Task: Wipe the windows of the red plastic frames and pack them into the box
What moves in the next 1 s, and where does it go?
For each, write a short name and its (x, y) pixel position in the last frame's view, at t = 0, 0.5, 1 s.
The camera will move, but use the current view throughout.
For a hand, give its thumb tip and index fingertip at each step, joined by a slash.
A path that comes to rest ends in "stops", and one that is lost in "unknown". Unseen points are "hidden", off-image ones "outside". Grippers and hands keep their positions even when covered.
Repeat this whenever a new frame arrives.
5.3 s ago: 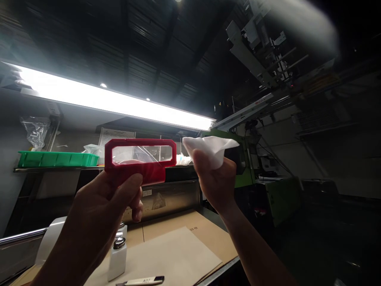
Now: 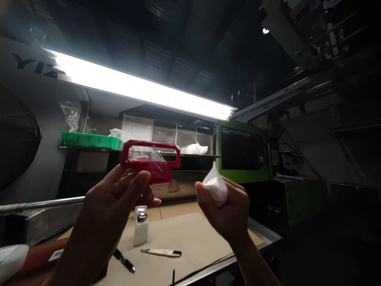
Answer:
red plastic window frame: (150, 160) (104, 270) outside
white wiping cloth: (215, 186) outside outside
left hand: (151, 175)/(147, 171) outside/(80, 279) outside
right hand: (196, 192)/(210, 209) outside outside

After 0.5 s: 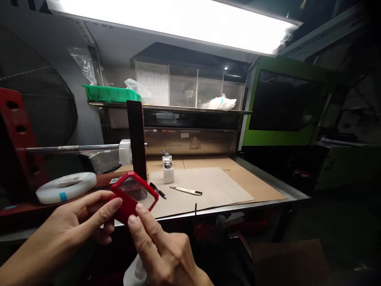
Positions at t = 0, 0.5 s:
red plastic window frame: (134, 197) (124, 216)
white wiping cloth: (136, 273) (176, 226)
left hand: (123, 207)/(118, 199) (114, 226)/(107, 225)
right hand: (141, 254)/(133, 220) (167, 227)/(163, 218)

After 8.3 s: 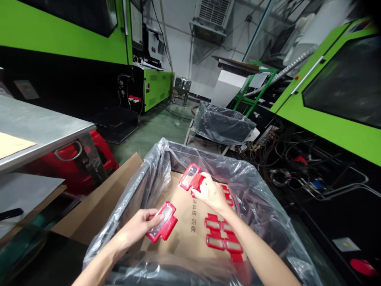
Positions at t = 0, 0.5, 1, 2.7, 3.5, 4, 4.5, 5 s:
white wiping cloth: (204, 187) (190, 191) hidden hidden hidden hidden hidden hidden
red plastic window frame: (192, 178) (170, 186) hidden hidden hidden hidden hidden hidden
red plastic window frame: (163, 222) (155, 234) hidden hidden hidden hidden hidden hidden
left hand: (169, 214)/(166, 226) (169, 206)/(169, 197) unknown
right hand: (195, 190)/(198, 178) (171, 201)/(181, 184) unknown

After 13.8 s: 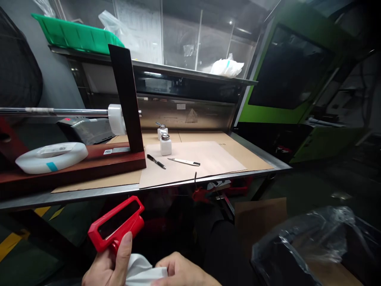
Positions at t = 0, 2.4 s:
white wiping cloth: (143, 272) (182, 131)
red plastic window frame: (117, 225) (128, 82)
left hand: (126, 231)/(128, 239) (121, 100)/(125, 113)
right hand: outside (172, 114)/(174, 126)

